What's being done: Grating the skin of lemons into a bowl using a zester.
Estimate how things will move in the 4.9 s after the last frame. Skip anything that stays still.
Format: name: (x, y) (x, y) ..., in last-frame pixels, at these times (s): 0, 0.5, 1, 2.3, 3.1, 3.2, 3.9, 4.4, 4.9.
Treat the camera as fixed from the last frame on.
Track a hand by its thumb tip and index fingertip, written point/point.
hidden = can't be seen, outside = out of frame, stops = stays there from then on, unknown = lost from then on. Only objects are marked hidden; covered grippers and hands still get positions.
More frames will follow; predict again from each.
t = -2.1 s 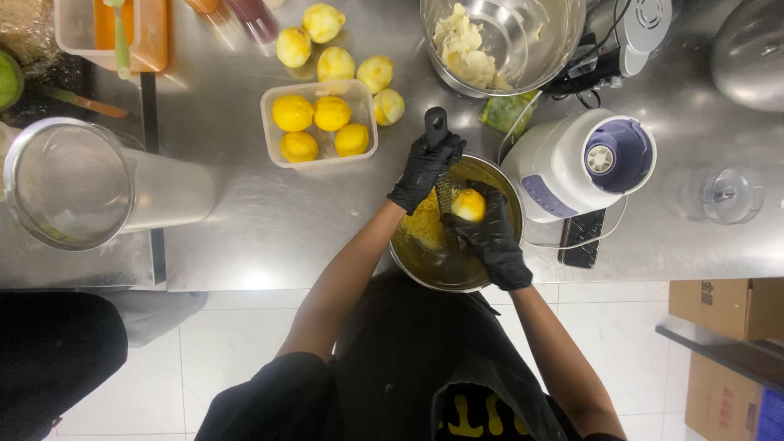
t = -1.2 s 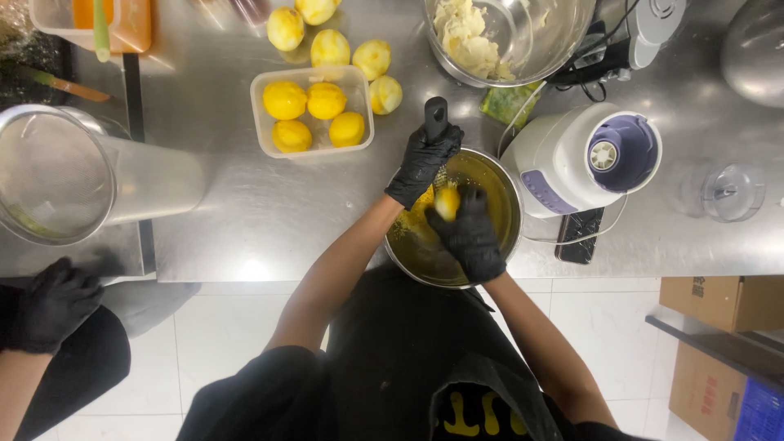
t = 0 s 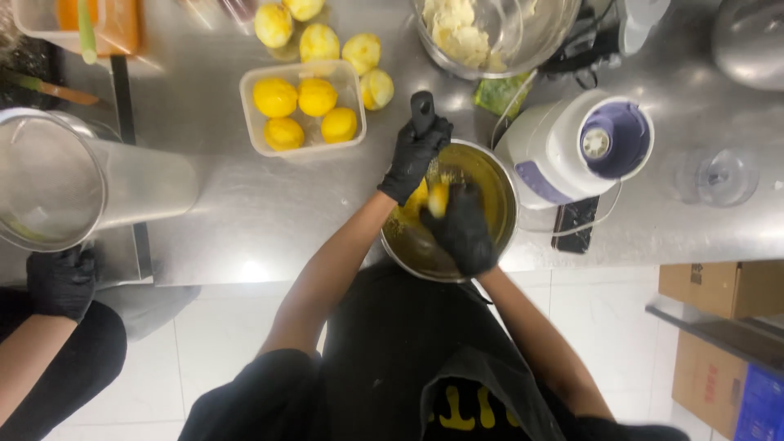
partly zested lemon: (439, 198) (437, 214) (467, 209) (444, 199) (437, 176) (437, 193) (437, 210) (434, 173) (436, 212)
left hand: (426, 126)/(436, 120) (421, 120)/(439, 125) (445, 122)/(445, 120) (436, 125)/(450, 113) (441, 128)/(443, 120) (423, 124)/(433, 113) (412, 125)/(435, 114) (440, 123)/(442, 114) (439, 126)/(439, 120)
right hand: (416, 214)/(450, 189) (414, 223)/(449, 190) (488, 215)/(481, 209) (428, 207)/(456, 176) (416, 183)/(451, 150) (419, 199)/(451, 170) (423, 212)/(449, 186) (422, 178)/(444, 146) (422, 217)/(448, 185)

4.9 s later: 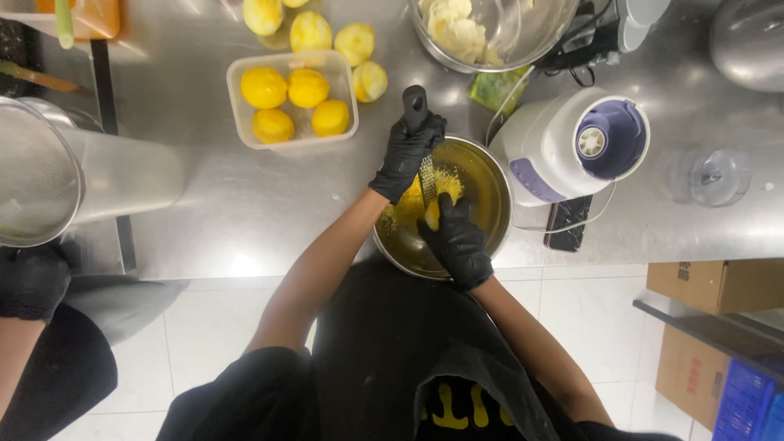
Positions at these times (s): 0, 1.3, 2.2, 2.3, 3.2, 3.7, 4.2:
black-handled metal zester: (424, 158) (436, 166) (442, 157) (441, 157) (426, 157) stops
partly zested lemon: (434, 214) (453, 199) (453, 192) (453, 192) (441, 183) (432, 191) (436, 216)
left hand: (438, 128)/(438, 121) (446, 143)/(442, 127) (433, 120)/(453, 121) (436, 115)/(456, 120) (446, 134)/(446, 127) (445, 134)/(446, 124) (415, 101)/(444, 110)
right hand: (419, 220)/(446, 188) (434, 222)/(463, 172) (419, 208)/(459, 167) (429, 206)/(464, 172) (412, 201)/(453, 153) (432, 214)/(443, 160) (422, 232)/(442, 196)

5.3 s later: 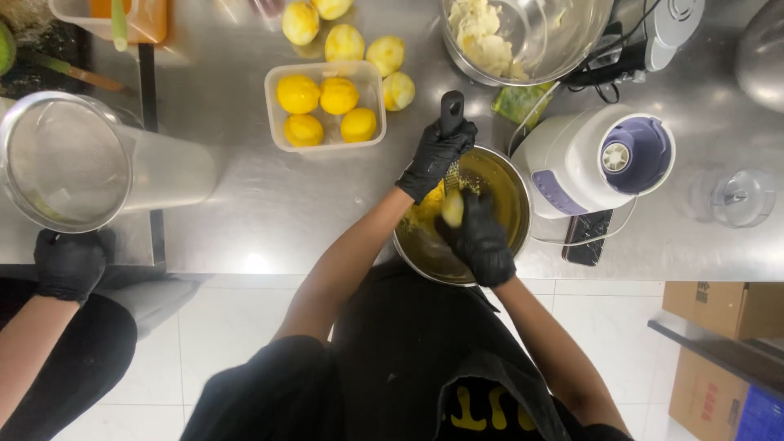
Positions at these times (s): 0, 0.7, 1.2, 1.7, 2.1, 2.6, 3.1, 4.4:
partly zested lemon: (453, 208) (456, 202) (452, 216) (454, 221) (484, 231) (461, 193) (462, 180) (456, 203)
left hand: (467, 136)/(468, 128) (445, 134)/(465, 130) (463, 136)/(462, 123) (435, 115)/(458, 121) (459, 132)/(462, 122) (456, 134)/(468, 134) (458, 127)/(465, 121) (471, 142)/(475, 134)
right hand: (433, 222)/(463, 187) (434, 213)/(469, 174) (436, 230)/(469, 194) (435, 237)/(464, 201) (474, 228)/(486, 195) (436, 209)/(473, 166) (445, 193)/(477, 159) (436, 219)/(467, 179)

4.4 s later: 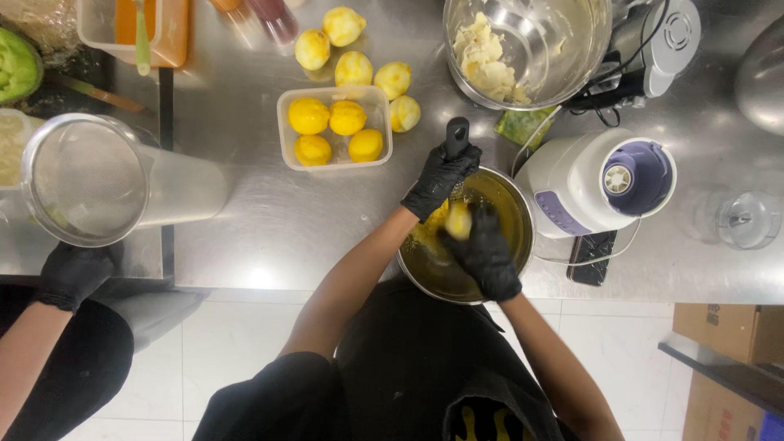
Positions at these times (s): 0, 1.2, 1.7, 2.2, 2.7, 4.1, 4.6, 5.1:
partly zested lemon: (458, 220) (454, 246) (467, 240) (501, 239) (503, 244) (495, 246) (483, 236) (460, 228)
left hand: (472, 162)/(475, 154) (437, 140)/(461, 143) (456, 149)/(475, 152) (449, 143)/(472, 144) (455, 138)/(476, 142) (465, 141)/(484, 149) (454, 145)/(478, 156) (476, 159)/(482, 154)
right hand: (438, 237)/(469, 197) (442, 263)/(464, 228) (448, 260)/(477, 219) (519, 235)/(500, 237) (532, 225)/(509, 221) (518, 222)/(496, 231) (508, 212)/(485, 213) (439, 235)/(476, 208)

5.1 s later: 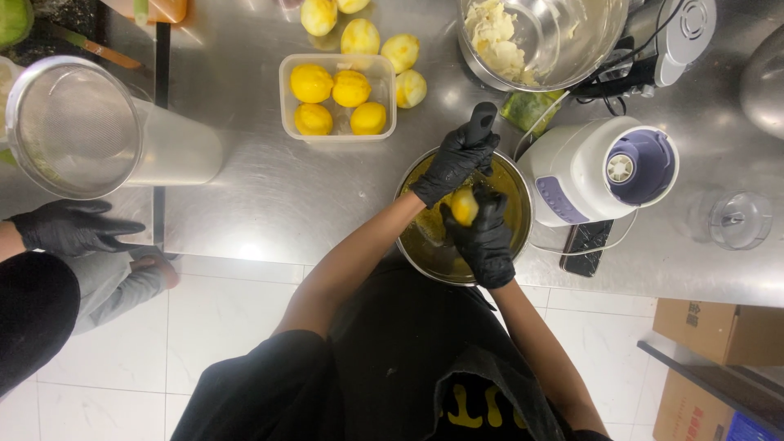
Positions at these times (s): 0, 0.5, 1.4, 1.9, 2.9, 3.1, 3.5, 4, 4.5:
partly zested lemon: (464, 206) (453, 222) (457, 199) (458, 215) (499, 222) (492, 223) (460, 196) (458, 226) (458, 198)
left hand: (485, 136)/(491, 131) (475, 132)/(476, 131) (464, 121)/(460, 145) (471, 139)/(471, 133) (448, 124)/(466, 135) (473, 136)/(471, 136) (472, 137)/(472, 131) (471, 134)/(471, 133) (475, 149)/(470, 167)
right hand: (442, 211)/(482, 186) (440, 233)/(460, 196) (435, 210)/(468, 169) (441, 228)/(465, 194) (526, 213)/(500, 198) (513, 194)/(483, 189) (440, 204)/(472, 165) (443, 239)/(469, 202) (434, 207)/(477, 173)

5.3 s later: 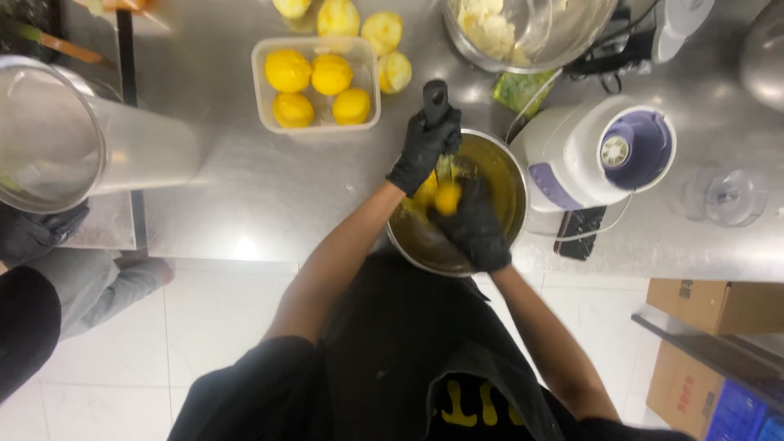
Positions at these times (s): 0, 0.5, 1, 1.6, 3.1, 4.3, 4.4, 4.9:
partly zested lemon: (447, 197) (450, 202) (442, 182) (459, 207) (454, 198) (453, 196) (454, 183) (449, 211)
left hand: (437, 109)/(449, 125) (456, 120)/(454, 119) (449, 117)/(450, 108) (454, 121)/(454, 118) (465, 105)/(462, 111) (471, 125)/(471, 119) (475, 129)/(476, 124) (466, 124)/(466, 118)
right hand: (430, 218)/(466, 178) (424, 217)/(466, 187) (430, 226)/(468, 195) (427, 223)/(468, 178) (432, 206)/(473, 178) (427, 204)/(464, 174) (425, 187)/(469, 160) (426, 226)/(463, 193)

